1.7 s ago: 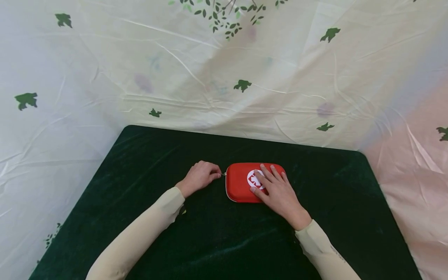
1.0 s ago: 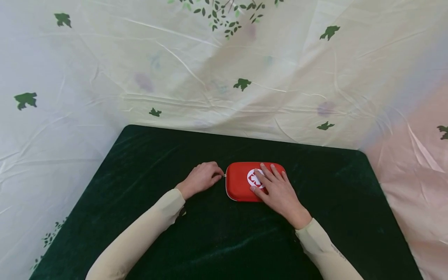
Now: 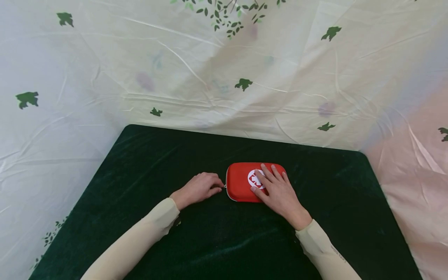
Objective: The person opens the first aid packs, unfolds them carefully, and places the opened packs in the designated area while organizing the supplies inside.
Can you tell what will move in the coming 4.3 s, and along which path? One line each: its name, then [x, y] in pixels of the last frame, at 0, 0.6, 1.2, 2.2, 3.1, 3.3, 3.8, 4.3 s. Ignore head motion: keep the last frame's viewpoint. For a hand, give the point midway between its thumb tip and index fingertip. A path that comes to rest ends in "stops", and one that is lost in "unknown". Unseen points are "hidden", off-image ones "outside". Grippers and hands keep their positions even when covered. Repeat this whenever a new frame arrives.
left hand: [224, 189] [224, 195] [225, 198] [230, 206] [233, 208] [231, 209] [226, 184] [235, 165]

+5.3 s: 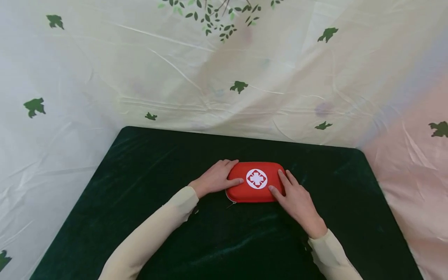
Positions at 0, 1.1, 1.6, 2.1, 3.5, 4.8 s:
red zippered first aid case: [255, 182] [245, 188] [236, 190] [237, 192] [237, 190] [242, 191]
left hand: [241, 170] [225, 188] [221, 198] [222, 205] [216, 187] [220, 195]
right hand: [275, 178] [267, 169] [252, 163] [247, 164] [232, 207] [247, 202]

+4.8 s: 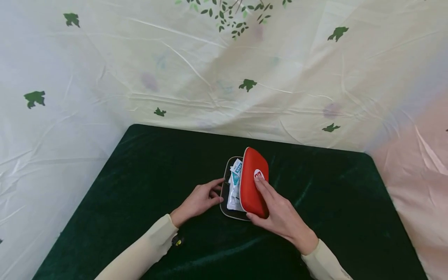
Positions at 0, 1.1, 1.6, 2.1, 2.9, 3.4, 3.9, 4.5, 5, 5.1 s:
red zippered first aid case: [246, 186] [262, 190] stops
small white and blue wipe packet: hidden [246, 179] [246, 179] [246, 179] [246, 178] [255, 182] [278, 188] [296, 202] [298, 205] [298, 205]
right hand: [251, 196] [291, 193] [306, 187] [304, 192] [248, 175] [257, 175] [282, 182] [300, 197] [304, 202] [304, 203]

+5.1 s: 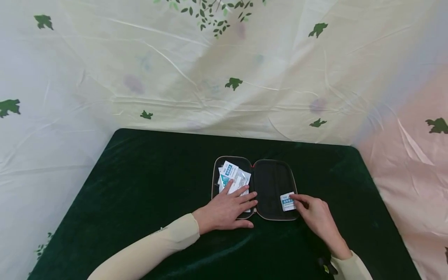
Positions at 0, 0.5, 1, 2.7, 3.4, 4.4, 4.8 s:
small white and blue wipe packet: [288, 201] [285, 206] [281, 208] [270, 208] stops
right hand: [294, 199] [290, 203] [287, 204] [280, 202] [277, 186] [242, 173] [237, 173]

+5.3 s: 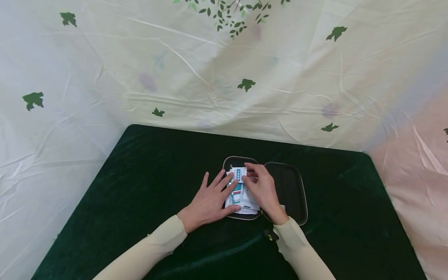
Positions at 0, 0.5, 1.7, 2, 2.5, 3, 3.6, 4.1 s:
small white and blue wipe packet: [239, 175] [245, 176] [287, 188] [295, 193] [302, 201] [299, 204] [296, 207] [293, 209]
left hand: [240, 194] [241, 194] [268, 220] [268, 221] unknown
right hand: [245, 171] [253, 169] [296, 183] [303, 188] [310, 196] [307, 200] [302, 203] [299, 203]

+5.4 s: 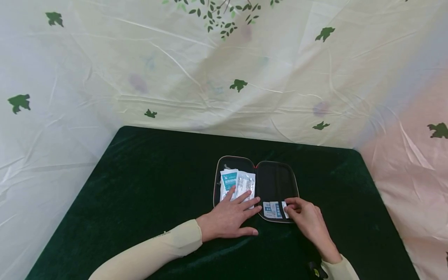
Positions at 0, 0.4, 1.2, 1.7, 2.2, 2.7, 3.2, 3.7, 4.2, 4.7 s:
small white and blue wipe packet: [278, 209] [274, 209] [272, 210] stops
long silvery white sealed packet: [245, 185] [245, 185] [245, 185] [245, 185] [245, 185] [245, 185] [244, 190] [245, 189] [249, 187] [259, 185]
right hand: [286, 204] [284, 205] [283, 203] [283, 192] [269, 184] [258, 183] [252, 186] [252, 183] [258, 180] [270, 178]

